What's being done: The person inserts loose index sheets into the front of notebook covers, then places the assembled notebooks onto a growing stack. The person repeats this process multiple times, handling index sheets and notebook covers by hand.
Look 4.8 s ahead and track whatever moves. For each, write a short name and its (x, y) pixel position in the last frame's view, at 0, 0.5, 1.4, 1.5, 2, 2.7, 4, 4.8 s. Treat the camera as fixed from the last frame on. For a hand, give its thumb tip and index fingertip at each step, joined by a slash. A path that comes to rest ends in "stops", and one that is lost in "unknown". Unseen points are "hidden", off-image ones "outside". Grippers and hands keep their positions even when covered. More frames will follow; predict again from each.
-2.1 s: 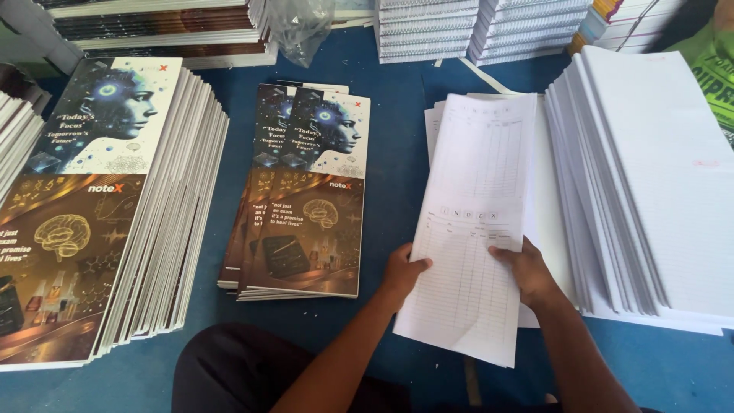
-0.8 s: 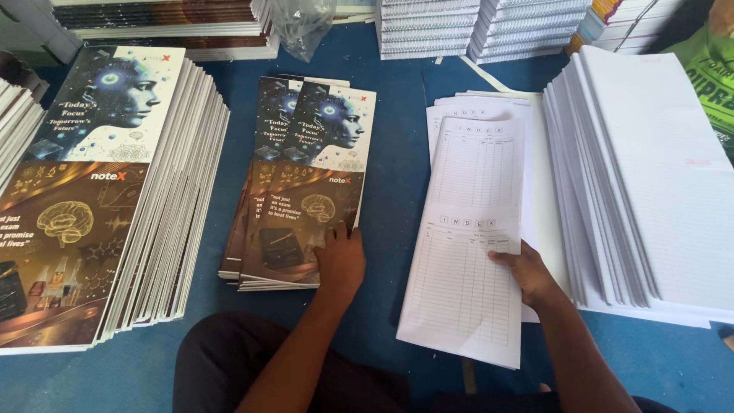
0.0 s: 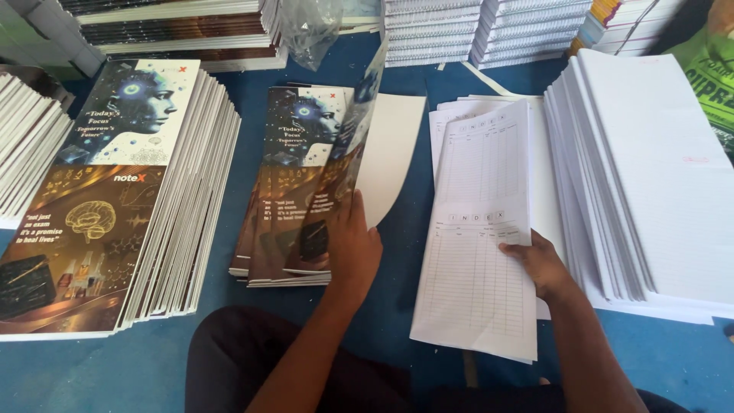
white page bundle with index sheet: (479, 227) (513, 226) (495, 224) (494, 222) (503, 227) hidden hidden hidden
printed noteX notebook cover: (353, 178) (390, 190) (415, 197) (420, 201) (450, 214) (448, 206) (450, 201) (457, 197)
left hand: (372, 229)/(355, 190) (420, 251)/(401, 208) (458, 269)/(447, 227) (464, 280)/(455, 234) (489, 309)/(488, 260) (394, 209)/(389, 192) (393, 211)/(392, 191) (410, 217)/(402, 191)
right hand: (501, 245)/(508, 234) (537, 243)/(546, 230) (504, 241)/(509, 225) (494, 241)/(497, 226) (483, 250)/(479, 230) (483, 238)/(481, 221) (480, 251)/(479, 236) (485, 246)/(483, 228)

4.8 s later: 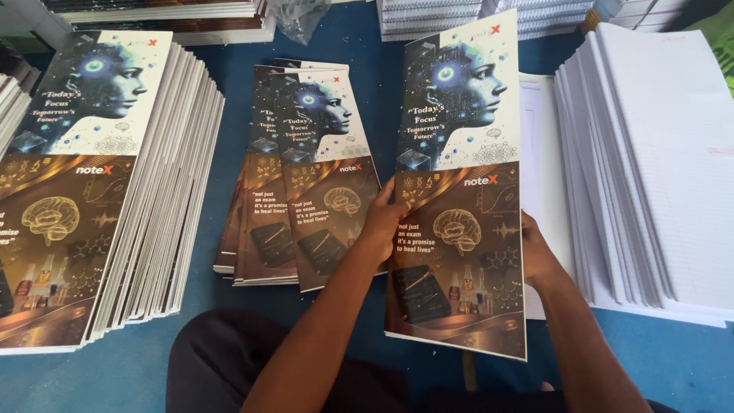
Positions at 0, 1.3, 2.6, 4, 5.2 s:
printed noteX notebook cover: (458, 184) (454, 211) (353, 148) (151, 168) (156, 166)
left hand: (408, 205)/(399, 176) (409, 219)/(414, 212) (261, 200)/(270, 162) outside (22, 226)/(22, 195)
right hand: (486, 235)/(484, 216) (489, 248)/(481, 236) (349, 194)/(352, 190) (83, 225)/(111, 220) (55, 225)/(103, 190)

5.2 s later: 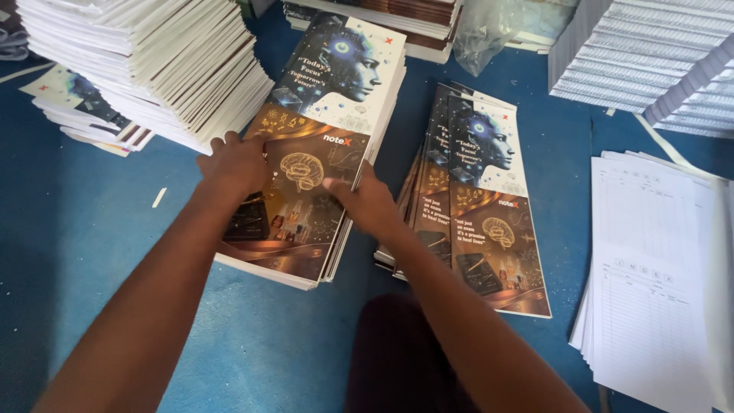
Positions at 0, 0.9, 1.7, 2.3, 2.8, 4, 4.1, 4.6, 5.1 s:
printed noteX notebook cover: (315, 140) (303, 120) stops
folded white index sheet: (648, 273) (648, 273) (630, 272) (642, 280) (629, 255) (561, 257) (561, 256) (576, 261) (586, 263)
left hand: (265, 164)/(268, 137) (543, 231)/(555, 225) (605, 362)/(617, 341) (610, 366)/(625, 334) (593, 273)/(571, 273) (516, 263)/(505, 242) (516, 265)/(496, 245) (517, 251)/(508, 232) (613, 288)/(616, 282)
right hand: (321, 177)/(346, 158) (611, 314)/(613, 300) (626, 371)/(701, 391) (641, 365)/(700, 349) (626, 350)/(652, 313) (601, 343)/(622, 322) (602, 342)/(624, 321) (628, 343)/(656, 323) outside

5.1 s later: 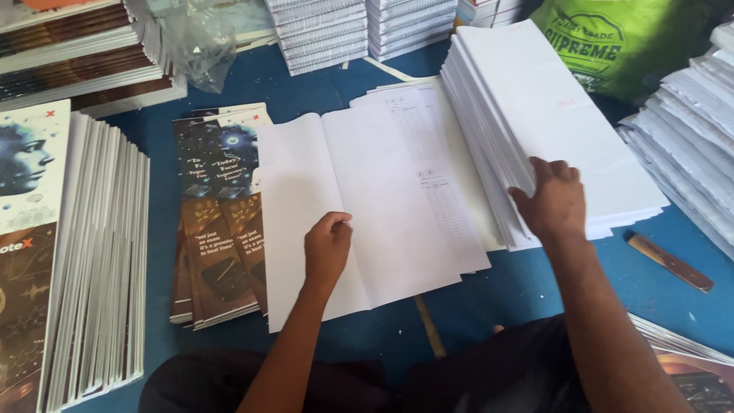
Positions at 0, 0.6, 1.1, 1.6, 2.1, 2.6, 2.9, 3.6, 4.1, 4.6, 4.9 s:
folded white index sheet: (347, 211) (347, 211) (347, 211) (347, 211) (347, 211) (347, 211) (347, 211) (347, 211) (338, 209) (320, 216) (308, 216)
folded bundle of ruled pages: (544, 117) (548, 114) (538, 124) (538, 125) (525, 133) (500, 151) (496, 154) (480, 158) (428, 159) (397, 196) (383, 198)
left hand: (346, 227)/(349, 219) (409, 228)/(415, 225) (487, 222)/(490, 217) (525, 214)/(520, 212) (499, 205)/(492, 198) (454, 217)/(453, 213) (439, 224)/(442, 221) (385, 246)/(381, 242) (294, 266)/(247, 252) (267, 251)/(269, 235) (296, 244)/(296, 227)
right hand: (511, 193)/(534, 159) (551, 195)/(564, 182) (513, 200)/(528, 188) (558, 188)/(581, 177) (568, 184)/(595, 185) (552, 178)/(567, 199) (541, 166)/(535, 176) (499, 186)/(506, 166) (448, 178)/(452, 161) (415, 211)/(416, 190) (401, 211)/(403, 191)

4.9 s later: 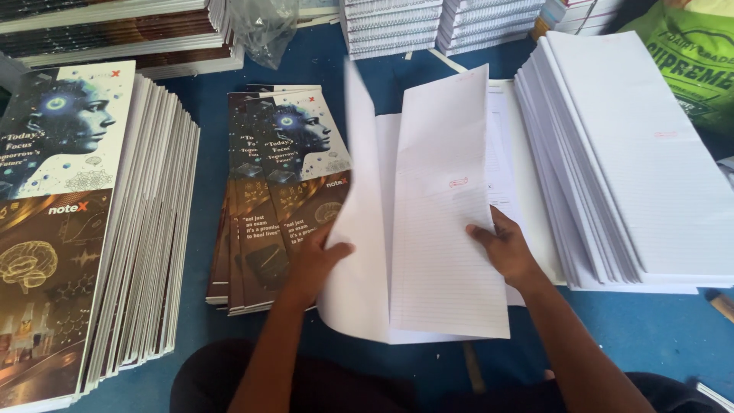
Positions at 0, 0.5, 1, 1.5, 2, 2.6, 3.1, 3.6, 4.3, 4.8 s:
folded white index sheet: (365, 218) (434, 226) (430, 223) (421, 230) (412, 243) (413, 219) (408, 205) (410, 198) (415, 194) (426, 182)
left hand: (352, 248)/(351, 227) (390, 257)/(382, 234) (385, 244)/(367, 223) (367, 232)/(372, 221) (367, 244)/(360, 227) (358, 218)/(363, 209) (345, 195)/(341, 174) (345, 189)/(341, 169) (353, 183)/(362, 184) (381, 164)/(386, 165)
right hand: (468, 227)/(471, 204) (468, 236)/(472, 228) (464, 233)/(465, 214) (454, 245)/(457, 217) (440, 247)/(442, 250) (440, 241)/(445, 214) (438, 235)/(438, 207) (442, 235)/(441, 208) (443, 236)/(441, 210) (458, 227)/(458, 203)

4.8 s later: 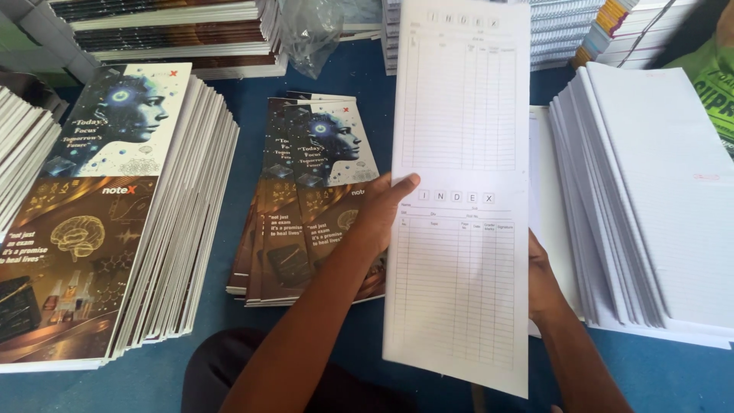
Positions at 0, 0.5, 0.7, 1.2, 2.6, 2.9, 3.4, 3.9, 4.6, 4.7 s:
folded white index sheet: (459, 200) (496, 197) (493, 196) (484, 253) (494, 236) (508, 244) (516, 251) (530, 248) (554, 240) (557, 240)
printed noteX notebook cover: (338, 197) (338, 197) (338, 197) (338, 197) (353, 201) (349, 201) (355, 198) (384, 200) (408, 213) (409, 214)
left hand: (419, 178)/(422, 179) (447, 180)/(451, 180) (446, 180)/(451, 180) (444, 229)/(443, 234) (401, 296)/(396, 263) (391, 298)/(388, 275) (368, 251)/(369, 248) (388, 261)/(385, 262) (408, 273)/(402, 281) (408, 273)/(402, 278)
right hand: (488, 247)/(490, 224) (548, 222)/(513, 221) (561, 227)/(521, 223) (504, 263)/(513, 263) (517, 261)/(527, 242) (534, 269)/(541, 249) (541, 278)/(554, 254) (555, 275)/(566, 252) (583, 272)/(590, 250) (587, 269)/(591, 248)

